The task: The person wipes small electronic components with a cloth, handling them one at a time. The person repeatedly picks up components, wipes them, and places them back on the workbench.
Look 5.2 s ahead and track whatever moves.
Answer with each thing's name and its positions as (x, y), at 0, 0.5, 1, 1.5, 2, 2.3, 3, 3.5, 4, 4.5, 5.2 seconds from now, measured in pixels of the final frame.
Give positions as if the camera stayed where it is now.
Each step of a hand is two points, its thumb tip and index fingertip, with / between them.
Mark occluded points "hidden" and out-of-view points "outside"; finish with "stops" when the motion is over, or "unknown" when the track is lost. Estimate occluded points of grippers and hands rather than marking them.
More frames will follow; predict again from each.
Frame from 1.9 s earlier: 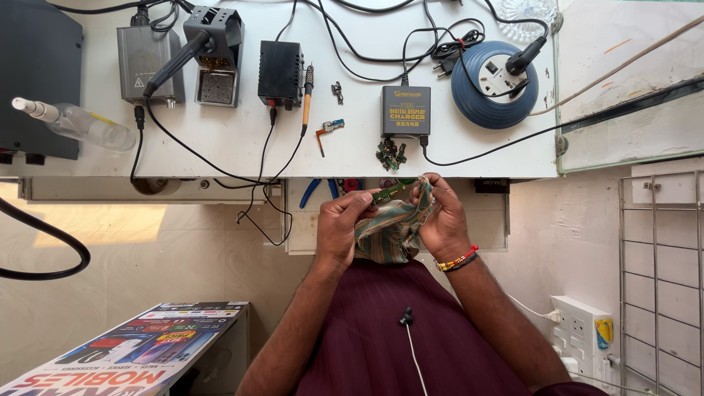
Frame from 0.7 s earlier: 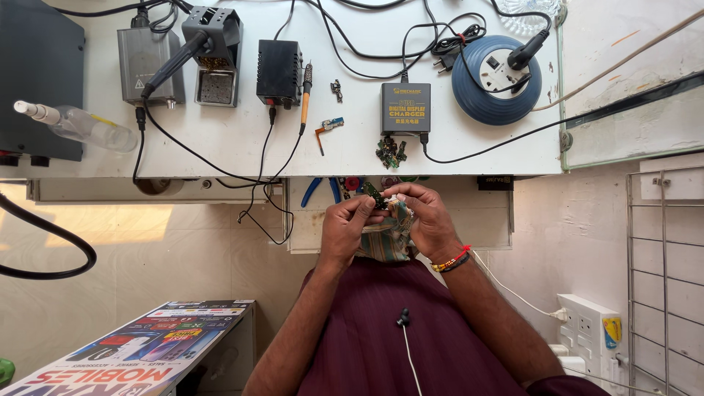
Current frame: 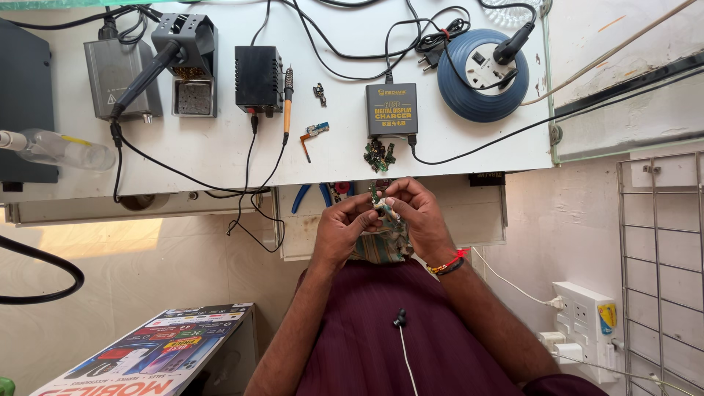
striped cloth: (385, 236) (375, 236) (378, 237) (372, 242) (378, 245) (388, 247) (389, 251) (388, 255) (392, 253) (395, 247) (387, 255)
green circuit board: (376, 198) (362, 196) (360, 200) (363, 202) (371, 208) (380, 213) (378, 209) (375, 210) (376, 204) (386, 207) (381, 203)
left hand: (374, 213)/(375, 195) (368, 210)/(368, 197) (363, 214)/(365, 198) (369, 219)/(366, 192) (381, 224)/(376, 191) (385, 224)/(379, 185) (374, 232)/(374, 199) (376, 227)/(375, 193) (374, 221)/(376, 192) (384, 222)/(384, 189) (383, 226)/(378, 195)
right hand: (389, 199)/(388, 195) (375, 213)/(375, 197) (383, 206)/(381, 198) (376, 214)/(370, 203) (381, 214)/(382, 208) (390, 217)/(393, 207) (381, 211)/(387, 210) (381, 212)/(388, 214) (384, 202)/(384, 193) (389, 200)/(396, 185) (381, 204)/(388, 195)

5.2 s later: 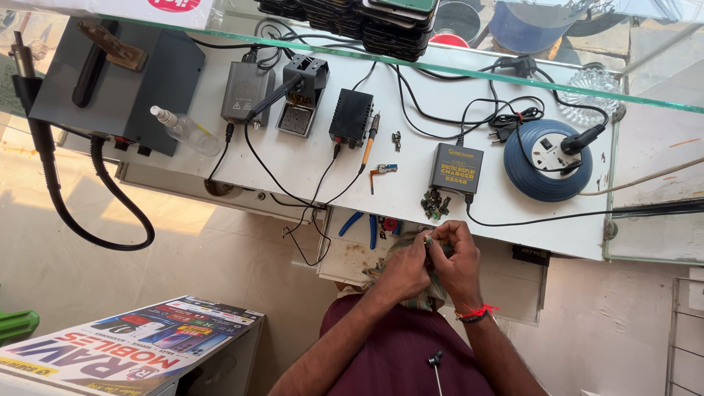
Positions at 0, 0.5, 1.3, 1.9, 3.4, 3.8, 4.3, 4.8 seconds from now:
striped cloth: (424, 288) (410, 287) (394, 278) (403, 278) (425, 276) (435, 279) stops
green circuit board: (427, 241) (415, 239) (393, 245) (400, 224) (407, 151) (414, 153) (428, 203) (428, 203)
small blue board with orange flex cable: (383, 171) (383, 171) (383, 171) (383, 171) (383, 171) (383, 171) (383, 171) (402, 184)
left hand: (424, 263)/(426, 233) (409, 255)/(415, 227) (387, 253)/(403, 231) (399, 234)/(410, 214) (423, 161)/(404, 125) (433, 171)/(417, 140) (441, 199)/(424, 174) (408, 187)/(408, 179)
right hand: (429, 240)/(438, 234) (414, 243)/(421, 236) (398, 242)/(406, 235) (417, 267)/(422, 263) (445, 288)/(447, 287) (465, 291)/(469, 290) (468, 286)/(472, 285) (465, 278)/(465, 265)

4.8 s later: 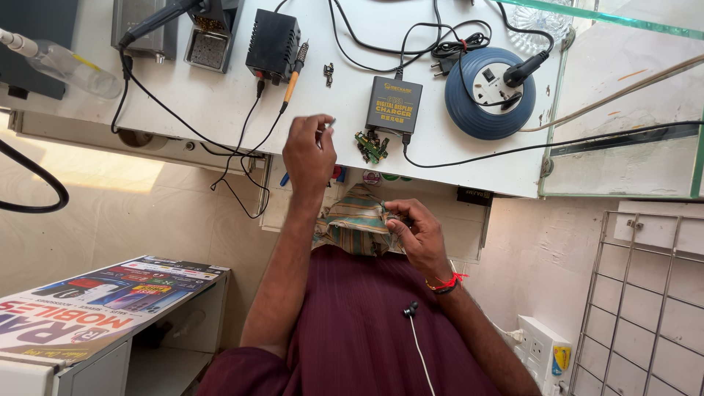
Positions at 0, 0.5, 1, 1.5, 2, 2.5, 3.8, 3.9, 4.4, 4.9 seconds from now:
striped cloth: (357, 221) (365, 235) (334, 235) (316, 227) (324, 227) (314, 216) (322, 234) (325, 236) stops
small blue board with orange flex cable: (327, 125) (381, 190) (349, 181) (334, 177) (349, 172) (338, 163) (369, 176) (367, 176) (358, 183) (353, 178)
left hand: (330, 129)/(329, 119) (375, 202)/(376, 187) (343, 192)/(336, 163) (328, 184)/(328, 159) (339, 194)/(339, 167) (336, 181)/(339, 152) (352, 199)/(358, 172) (352, 196)/(359, 174) (349, 196)/(351, 175) (338, 192)/(337, 178)
right hand: (388, 222)/(389, 208) (381, 195)/(383, 192) (341, 189)/(343, 185) (325, 180)/(328, 178) (337, 164)/(339, 166) (336, 163)/(336, 163) (350, 183)/(351, 183) (351, 188)/(352, 187) (350, 189)/(345, 188) (343, 187)/(343, 183)

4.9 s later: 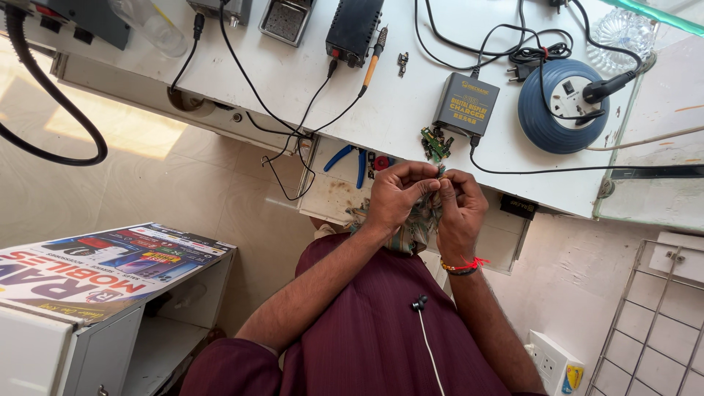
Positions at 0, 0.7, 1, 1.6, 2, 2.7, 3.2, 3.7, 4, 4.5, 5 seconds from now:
striped cloth: (414, 229) (402, 223) (394, 221) (401, 214) (403, 213) (404, 212) (407, 207) (411, 201) (410, 199) (420, 196) (427, 198)
small blue board with orange flex cable: (439, 172) (420, 170) (413, 169) (423, 166) (421, 163) (420, 165) (432, 148) (425, 146) (429, 149) stops
left hand: (436, 183)/(435, 169) (415, 182)/(417, 166) (409, 164)/(415, 150) (417, 170)/(424, 158) (414, 167)/(420, 156) (411, 169)/(418, 159) (425, 155)/(433, 141) (422, 151)/(429, 135) (419, 152)/(429, 139) (422, 151)/(431, 136) (430, 152)/(436, 135)
right hand: (444, 179)/(441, 175) (426, 173)/(424, 172) (420, 181)/(418, 182) (431, 165)/(431, 165) (426, 161)/(429, 161) (424, 165)/(425, 155) (437, 152)/(441, 144) (432, 154)/(434, 147) (434, 157)/(438, 150) (441, 157)/(445, 151) (451, 163)/(455, 157)

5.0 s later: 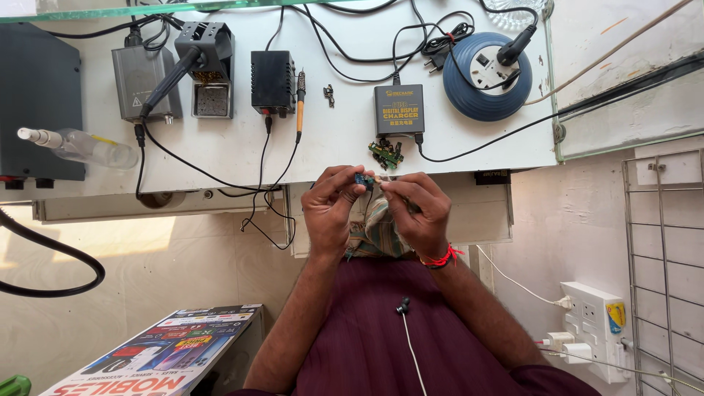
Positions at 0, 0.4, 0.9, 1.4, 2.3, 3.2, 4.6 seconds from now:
striped cloth: (376, 229) (375, 236) (386, 249) (395, 247) (388, 243) (388, 238) (381, 235)
small blue board with orange flex cable: (364, 180) (366, 182) (381, 185) (394, 189) (387, 189) (384, 179) (368, 181)
left hand: (364, 186)/(361, 170) (366, 183)/(364, 166) (382, 189)/(383, 174) (393, 193)/(394, 179) (388, 188)/(390, 177) (382, 185)/(380, 166) (370, 186)/(371, 174)
right hand: (386, 189)/(385, 184) (384, 199)/(379, 191) (393, 196)/(388, 186) (401, 193)/(397, 184) (396, 194)/(395, 189) (390, 191)/(390, 190) (380, 185)/(379, 179)

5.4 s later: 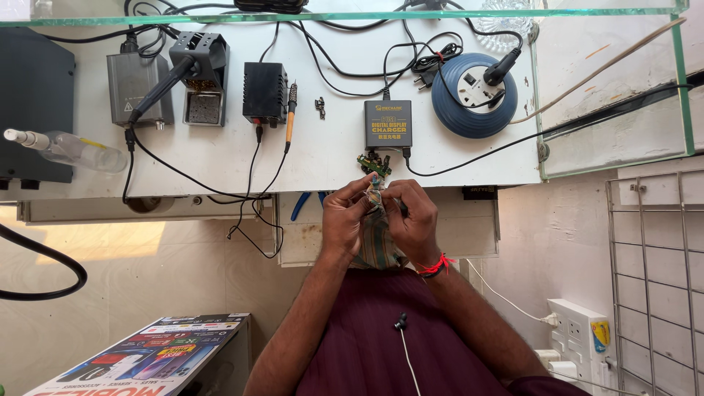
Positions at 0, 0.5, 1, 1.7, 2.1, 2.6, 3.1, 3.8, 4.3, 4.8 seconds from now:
striped cloth: (376, 236) (383, 235) (378, 239) (369, 237) (394, 226) (373, 238) (375, 243) (392, 233) (387, 237) (385, 241)
small blue board with orange flex cable: (375, 185) (366, 186) (365, 190) (352, 189) (356, 191) (361, 200) (368, 208) (368, 158) (374, 180) (374, 180)
left hand: (377, 195)/(375, 175) (366, 197)/(362, 178) (368, 198)/(362, 174) (352, 196)/(351, 178) (353, 195)/(348, 185) (365, 202)/(364, 193) (368, 215)/(369, 207) (367, 161)/(362, 151) (349, 142)/(341, 122) (336, 122)/(324, 115)
right hand: (388, 193)/(385, 191) (398, 197)/(398, 196) (390, 195)/(385, 191) (377, 202)/(379, 199) (452, 177)/(453, 173) (371, 203)/(374, 197) (373, 211)/(371, 202) (429, 219)/(426, 212) (412, 230)/(410, 224) (404, 237)/(401, 231)

